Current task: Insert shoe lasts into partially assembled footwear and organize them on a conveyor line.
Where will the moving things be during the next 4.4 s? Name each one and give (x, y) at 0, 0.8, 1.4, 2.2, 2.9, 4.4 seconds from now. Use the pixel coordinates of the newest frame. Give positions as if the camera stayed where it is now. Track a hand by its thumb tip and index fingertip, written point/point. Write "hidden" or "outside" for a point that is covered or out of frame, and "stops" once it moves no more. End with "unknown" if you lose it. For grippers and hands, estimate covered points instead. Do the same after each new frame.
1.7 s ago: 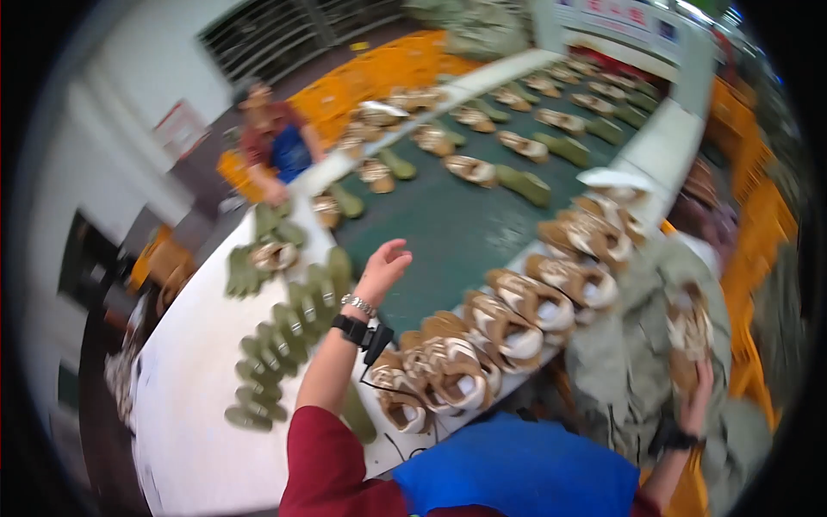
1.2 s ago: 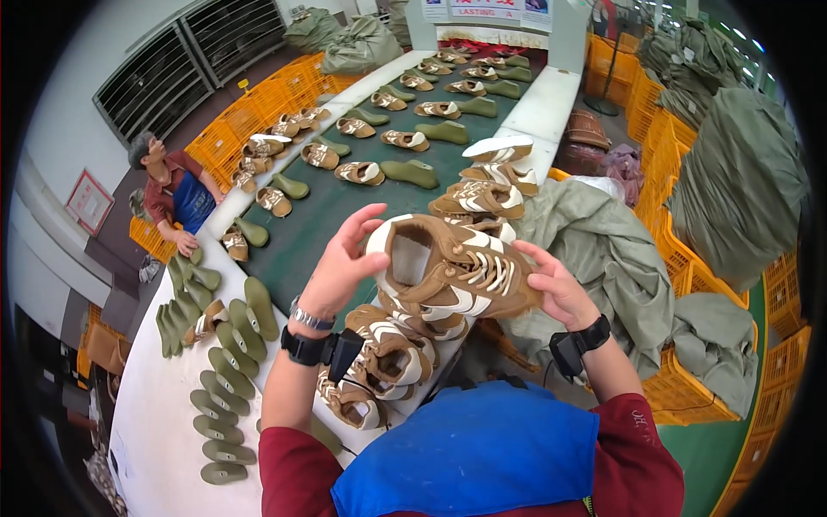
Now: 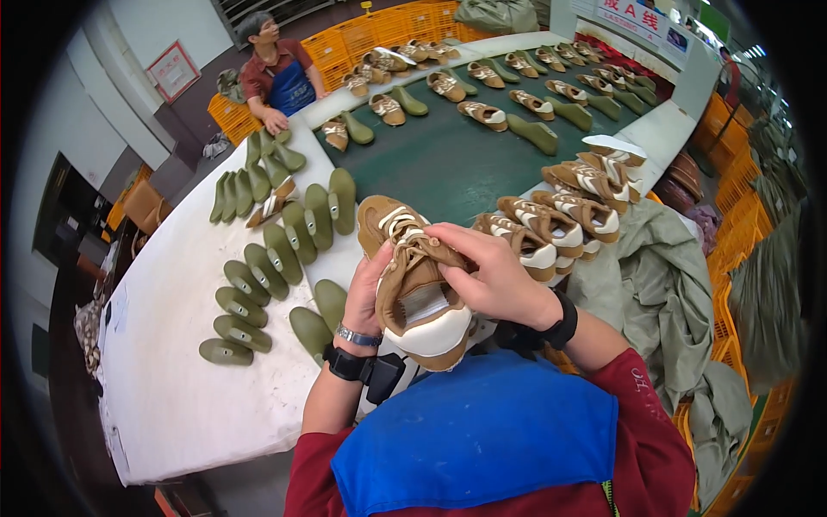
brown and white sneaker upper: (413, 278) (357, 272) (282, 353) (312, 293) (379, 255) (446, 125)
green shoe last: (342, 200) (342, 200) (342, 193) (413, 167) (474, 151) (487, 131)
left hand: (385, 243)/(404, 230) (306, 275)/(302, 259) (252, 359)/(246, 348) (274, 279)/(272, 260) (357, 229)/(356, 213) (352, 332)/(332, 312)
right hand: (449, 271)/(430, 232) (338, 277)/(321, 244) (336, 225)/(335, 216) (421, 149)/(420, 153) (495, 170)/(488, 169) (524, 180)/(525, 181)

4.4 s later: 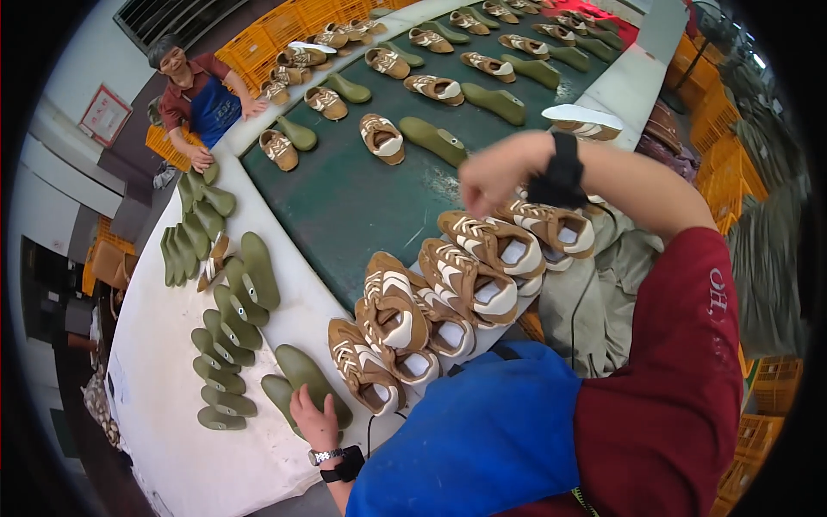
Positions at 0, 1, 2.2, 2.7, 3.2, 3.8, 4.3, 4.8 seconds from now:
green shoe last: (313, 384) (346, 203) (363, 200) (363, 200) (378, 194) (393, 189) stops
green shoe last: (283, 399) (283, 399) (295, 406) (295, 410) (292, 404) (300, 411) (266, 299) (334, 230)
brown and white sneaker upper: (549, 222) (513, 219) (320, 189) (328, 191) (338, 171) stops
left hand: (326, 398)/(302, 385) (352, 216)/(338, 203) (317, 411)/(302, 403) (310, 422)/(304, 417) (306, 415)/(300, 411) (319, 424)/(291, 418) (263, 317)/(256, 295) (347, 243)/(343, 234)
right hand: (482, 220)/(483, 216) (538, 285)/(549, 265) (356, 204)/(342, 193) (350, 206)/(346, 202) (396, 202)/(390, 184) (425, 301)/(374, 283) (578, 424)/(560, 422) (570, 423)/(552, 410)

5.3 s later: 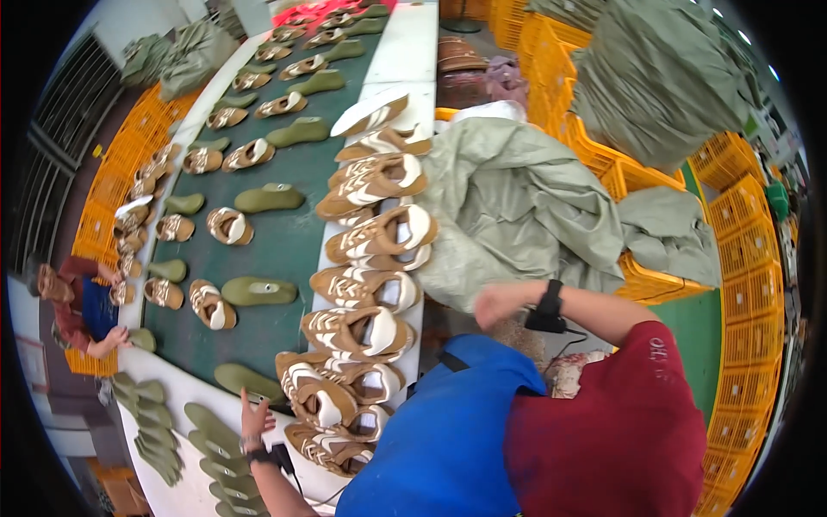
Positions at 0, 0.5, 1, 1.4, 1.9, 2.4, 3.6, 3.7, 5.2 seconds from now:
gray-green woven sack: (517, 207) (521, 203) (544, 195) (554, 209) (535, 188) (519, 180) (509, 150) (505, 149) (507, 197)
left hand: (265, 403)/(244, 391) (272, 469)/(252, 454) (436, 426)/(419, 391) (505, 313)/(508, 300) (484, 277)/(486, 268) (474, 289)/(460, 270) (461, 267)/(454, 262) (480, 272)/(460, 255) (427, 514)/(409, 505)
right hand: (494, 326)/(495, 317) (588, 186)/(587, 191) (537, 234)/(533, 228) (555, 255)/(553, 241) (554, 121)/(549, 112) (475, 132)/(471, 116) (544, 99)/(544, 89) (526, 91)/(530, 77) (525, 289)/(521, 287)

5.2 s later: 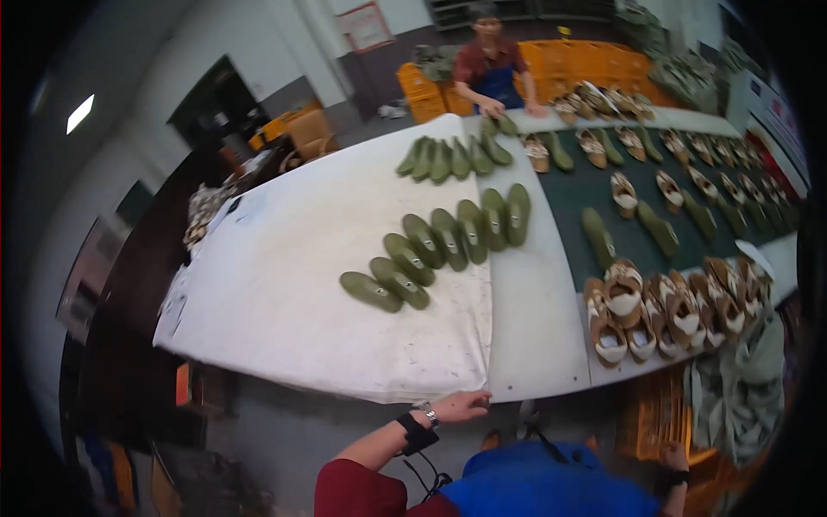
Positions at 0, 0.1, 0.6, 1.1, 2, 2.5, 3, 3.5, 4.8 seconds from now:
brown and white sneaker upper: (527, 419) (527, 419) (527, 419) (527, 419) (617, 468) (683, 365) (610, 266) (607, 259) (518, 296)
brown and white sneaker upper: (623, 291) (623, 291) (623, 291) (623, 291) (623, 291) (623, 291) hidden hidden (607, 272)
left hand: (482, 414)/(486, 396) (464, 407)/(471, 389) (612, 425)/(626, 416) (521, 431)/(520, 418) (616, 467)/(604, 485) (658, 417)/(669, 383) (605, 315)/(592, 282) (595, 278)/(613, 284) (502, 296)/(499, 281)
right hand: (666, 447)/(666, 444) (633, 477)/(632, 476) outside outside outside (667, 433)/(700, 404) (756, 444)/(753, 439) (633, 270)/(633, 230) (600, 301)/(600, 288)

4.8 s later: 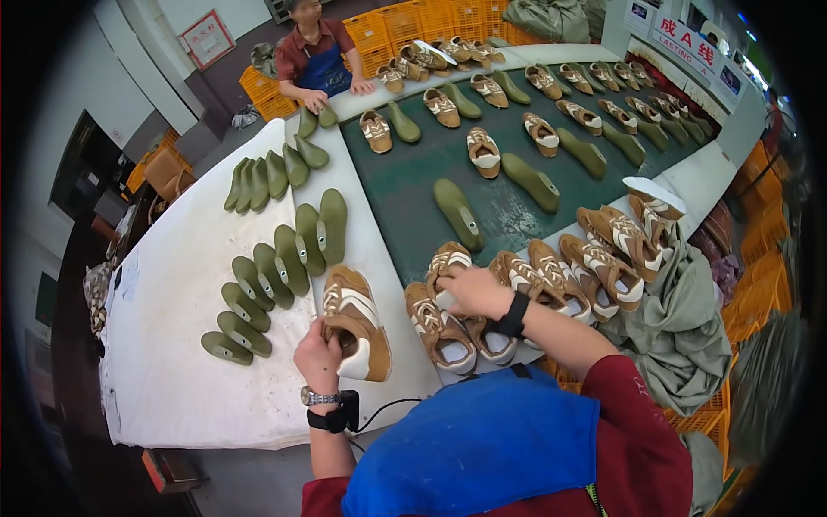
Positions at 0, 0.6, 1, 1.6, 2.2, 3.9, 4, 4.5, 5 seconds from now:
brown and white sneaker upper: (354, 323) (365, 338) stops
brown and white sneaker upper: (450, 274) (400, 248) (412, 279) (435, 206) (413, 181) (435, 171) stops
left hand: (332, 332)/(323, 318) (363, 345)/(341, 315) (322, 263)/(330, 254) (330, 390)/(314, 379) (356, 386)/(331, 370) (301, 275)/(301, 263) (303, 277)/(302, 264) (292, 261)/(285, 250) (301, 247)/(280, 242)
right hand: (455, 304)/(452, 288) (448, 296)/(450, 284) (476, 261)/(445, 268) (437, 208)/(434, 199) (425, 206)/(414, 198) (527, 343)/(520, 324) (532, 345)/(526, 327) (444, 174)/(430, 156) (315, 238)/(319, 220)

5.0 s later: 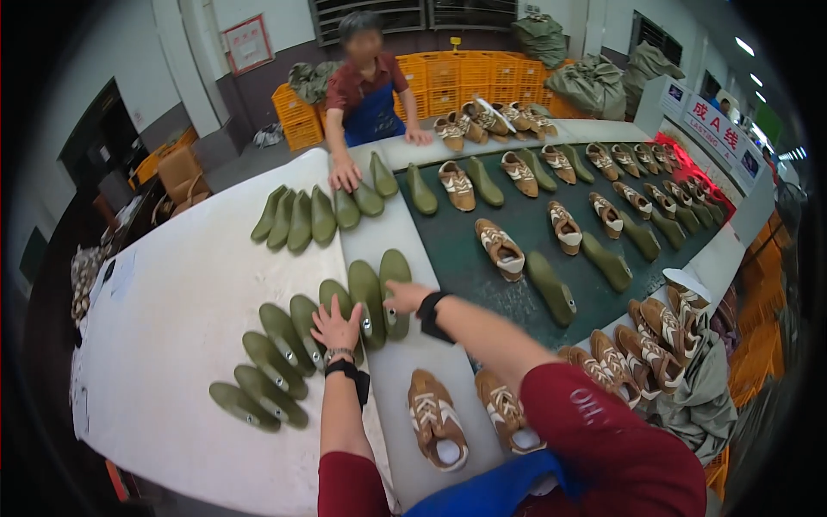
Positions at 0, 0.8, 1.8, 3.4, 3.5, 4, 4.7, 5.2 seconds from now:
brown and white sneaker upper: (437, 420) (437, 420) (485, 410) (483, 418) (487, 413) (584, 410) (581, 393) (510, 385)
green shoe last: (395, 291) (470, 304) (481, 300) stops
left hand: (361, 310)/(333, 298) (355, 310)/(341, 317) (466, 428)/(461, 401) (447, 422)/(450, 403) (452, 415)/(455, 397) (550, 420)/(557, 405) (532, 460)/(538, 428) (479, 457)/(466, 433)
right hand: (384, 303)/(387, 282) (477, 320)/(467, 300) (572, 445)/(570, 416) (786, 362)/(789, 348) (783, 360)/(786, 344) (570, 481)/(572, 457) (556, 468)/(561, 447) (581, 428)/(591, 403)

